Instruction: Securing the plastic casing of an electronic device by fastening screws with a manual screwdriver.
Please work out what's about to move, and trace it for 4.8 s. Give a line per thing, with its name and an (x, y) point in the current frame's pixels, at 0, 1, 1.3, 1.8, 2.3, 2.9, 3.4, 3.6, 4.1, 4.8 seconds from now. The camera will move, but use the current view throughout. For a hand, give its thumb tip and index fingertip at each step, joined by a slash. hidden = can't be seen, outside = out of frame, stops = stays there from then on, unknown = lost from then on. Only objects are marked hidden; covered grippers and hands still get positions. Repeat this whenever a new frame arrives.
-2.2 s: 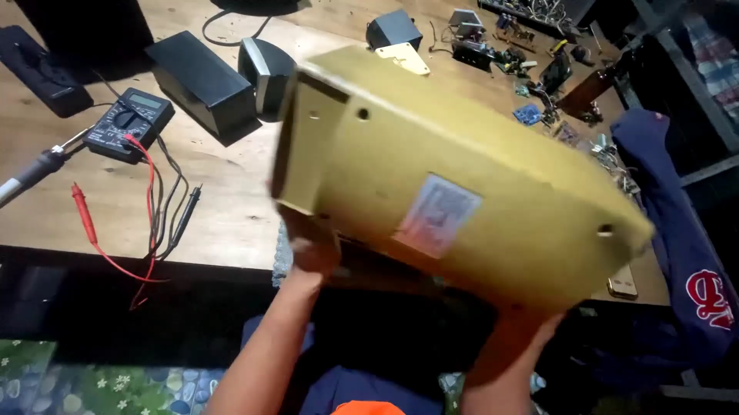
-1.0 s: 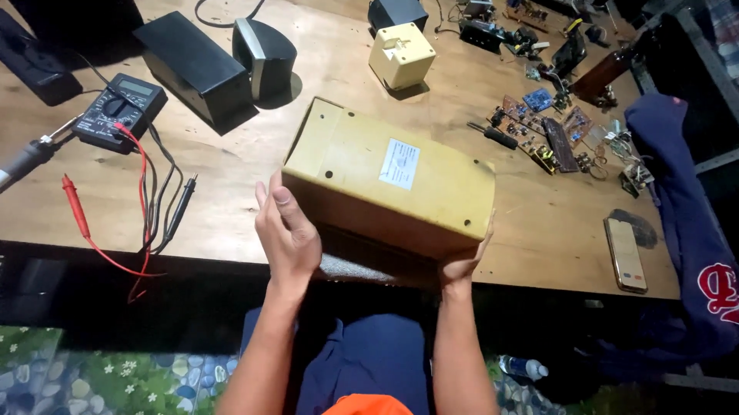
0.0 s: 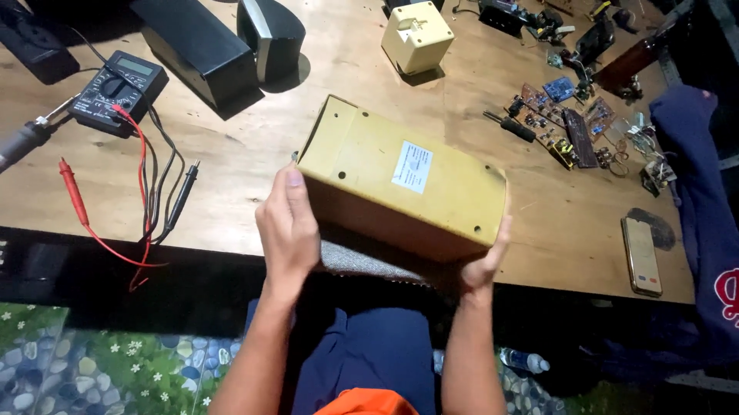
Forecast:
large yellow plastic speaker casing: (402, 184) (405, 183) (415, 180) (416, 178) (412, 178) (414, 179) (415, 166) (415, 163) (419, 165) (425, 158)
clear-handled screwdriver: hidden hidden hidden (633, 138) (573, 135) (520, 142) (510, 108) (505, 101) (506, 108) (509, 105)
left hand: (288, 177)/(308, 165) (407, 162)/(389, 117) (408, 159)/(392, 114) (410, 159)/(394, 115) (407, 152)/(394, 116) (406, 151)/(402, 115) (412, 135)/(387, 103) (411, 128)/(383, 104) (415, 129)/(386, 106) (418, 132)/(389, 104)
right hand: (505, 224)/(502, 164) (480, 194)/(476, 180) (487, 188)/(482, 173) (597, 156)/(689, 111) (539, 150)/(631, 93) (509, 155)/(538, 107) (511, 109)/(519, 80) (503, 97)/(515, 79) (497, 101)/(499, 70) (506, 102)/(503, 93)

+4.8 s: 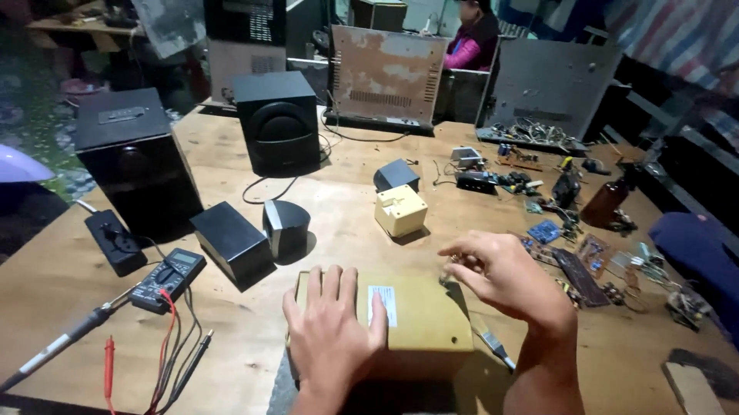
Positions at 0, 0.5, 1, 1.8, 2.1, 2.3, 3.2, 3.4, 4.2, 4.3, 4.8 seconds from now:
left hand: (374, 299)/(350, 279) (375, 291)/(353, 269) (374, 291)/(353, 267) (373, 294)/(352, 268) (373, 293)/(351, 268) (373, 295)/(351, 269) (374, 294)/(352, 269) (374, 293)/(352, 268) (377, 296)/(353, 263) (385, 303)/(367, 263) (433, 318)/(382, 270)
right hand: (445, 268)/(443, 260) (436, 264)/(442, 263) (428, 275)/(429, 244) (429, 268)/(428, 247) (431, 264)/(435, 260) (437, 271)/(433, 260) (434, 274)/(429, 263) (431, 269)/(436, 270) (435, 280)/(443, 271) (439, 279)/(444, 274) (432, 273)/(438, 269)

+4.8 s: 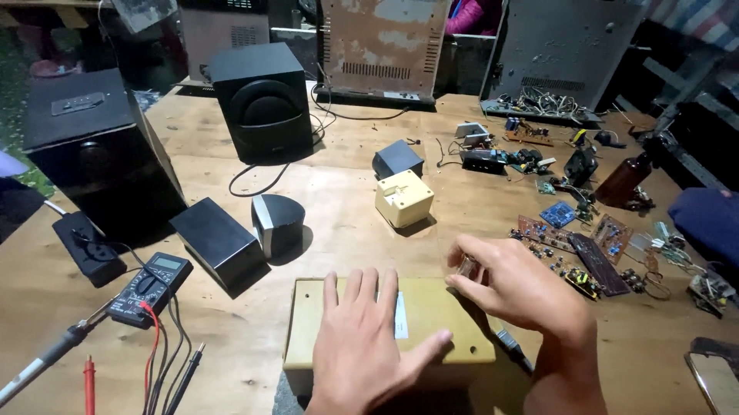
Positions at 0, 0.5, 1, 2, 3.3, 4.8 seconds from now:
left hand: (452, 334)/(391, 276) (453, 386)/(387, 275) stops

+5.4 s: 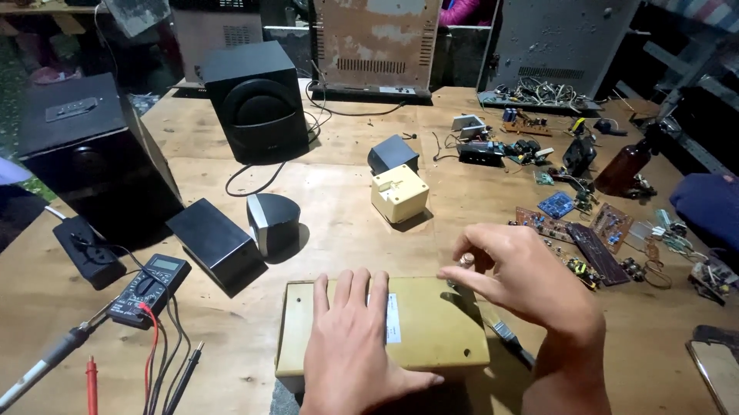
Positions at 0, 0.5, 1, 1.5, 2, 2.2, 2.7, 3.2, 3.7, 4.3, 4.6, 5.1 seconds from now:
right hand: (442, 279)/(459, 264) (446, 270)/(458, 263) (456, 269)/(456, 263) (446, 268)/(462, 266) (450, 270)/(456, 264) (444, 267)/(460, 266) (441, 273)/(467, 266) (446, 267)/(458, 264) (441, 277)/(465, 255) (444, 268)/(460, 265) (440, 272)/(480, 264) (456, 274)/(449, 260)

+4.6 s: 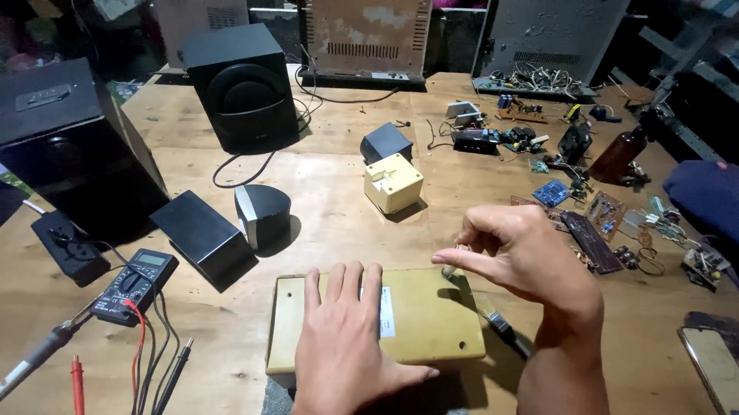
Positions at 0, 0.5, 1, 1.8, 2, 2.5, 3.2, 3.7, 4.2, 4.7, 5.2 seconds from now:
large yellow plastic speaker casing: (376, 323) (376, 323) (377, 323) (377, 323) (376, 323) (377, 323) (377, 323) (377, 323) (376, 322) (372, 318) (366, 291)
clear-handled screwdriver: (454, 262) (453, 263) (454, 261) (452, 262) (450, 263) (452, 263) (450, 264) (451, 263) (491, 298) (470, 320) (453, 273)
left hand: (439, 375)/(373, 269) (438, 376)/(373, 269) (439, 375)/(373, 269) (438, 376)/(374, 270) (438, 375)/(373, 269) (438, 376)/(373, 270) (438, 376)/(374, 270) (439, 376)/(374, 268) (440, 375)/(373, 270) (440, 361)/(370, 268) (432, 313)/(354, 248)
right hand: (436, 264)/(477, 256) (452, 267)/(446, 253) (439, 267)/(474, 258) (458, 263)/(447, 252) (451, 262)/(451, 253) (437, 263)/(484, 253) (450, 261)/(458, 255) (451, 261)/(443, 249) (502, 276)/(505, 264) (468, 316)/(465, 296) (460, 276)/(441, 251)

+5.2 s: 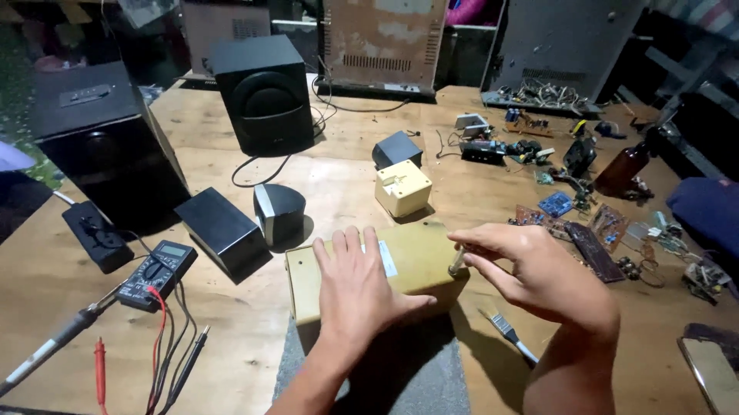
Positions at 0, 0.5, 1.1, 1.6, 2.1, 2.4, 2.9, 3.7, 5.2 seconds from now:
right hand: (465, 262)/(448, 239) (455, 255)/(458, 245) (439, 269)/(457, 243) (455, 254)/(457, 249) (441, 254)/(484, 256) (458, 256)/(450, 239) (446, 252)/(481, 256) (458, 247)/(454, 243) (446, 251)/(476, 255)

